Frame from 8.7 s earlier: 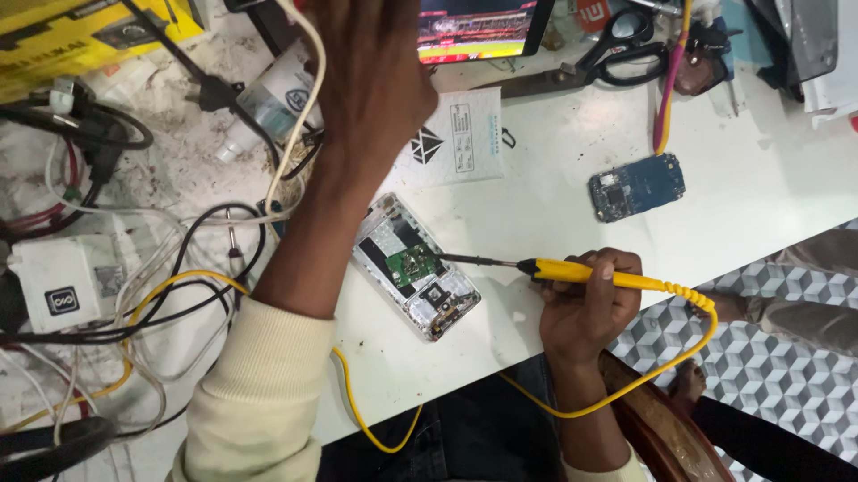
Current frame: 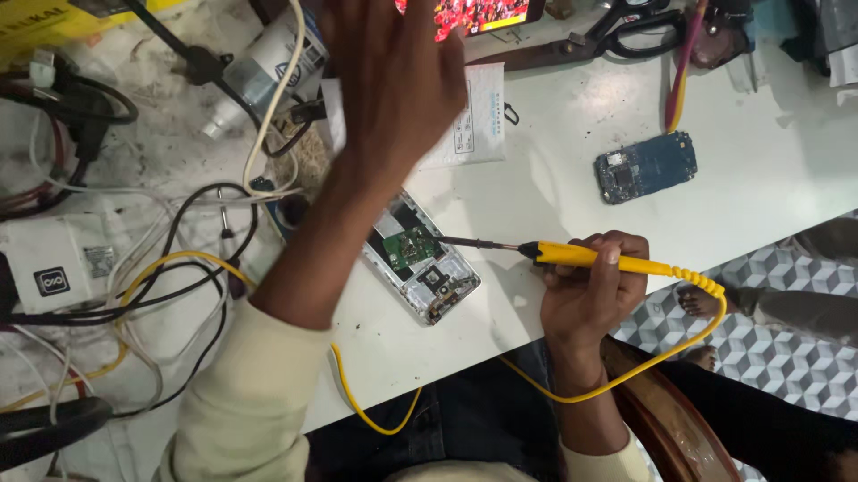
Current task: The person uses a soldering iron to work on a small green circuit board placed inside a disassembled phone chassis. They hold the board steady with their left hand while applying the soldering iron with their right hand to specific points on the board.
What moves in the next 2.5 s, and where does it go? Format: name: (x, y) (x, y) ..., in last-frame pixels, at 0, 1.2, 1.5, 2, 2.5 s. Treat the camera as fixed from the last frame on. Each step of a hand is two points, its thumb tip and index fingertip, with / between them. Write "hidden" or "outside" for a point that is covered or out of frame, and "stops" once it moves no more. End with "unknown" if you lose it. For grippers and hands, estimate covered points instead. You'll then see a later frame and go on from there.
left hand: (463, 48)/outside (422, 295)/(384, 244) stops
right hand: (615, 245)/(606, 243) (594, 240)/(600, 240) stops

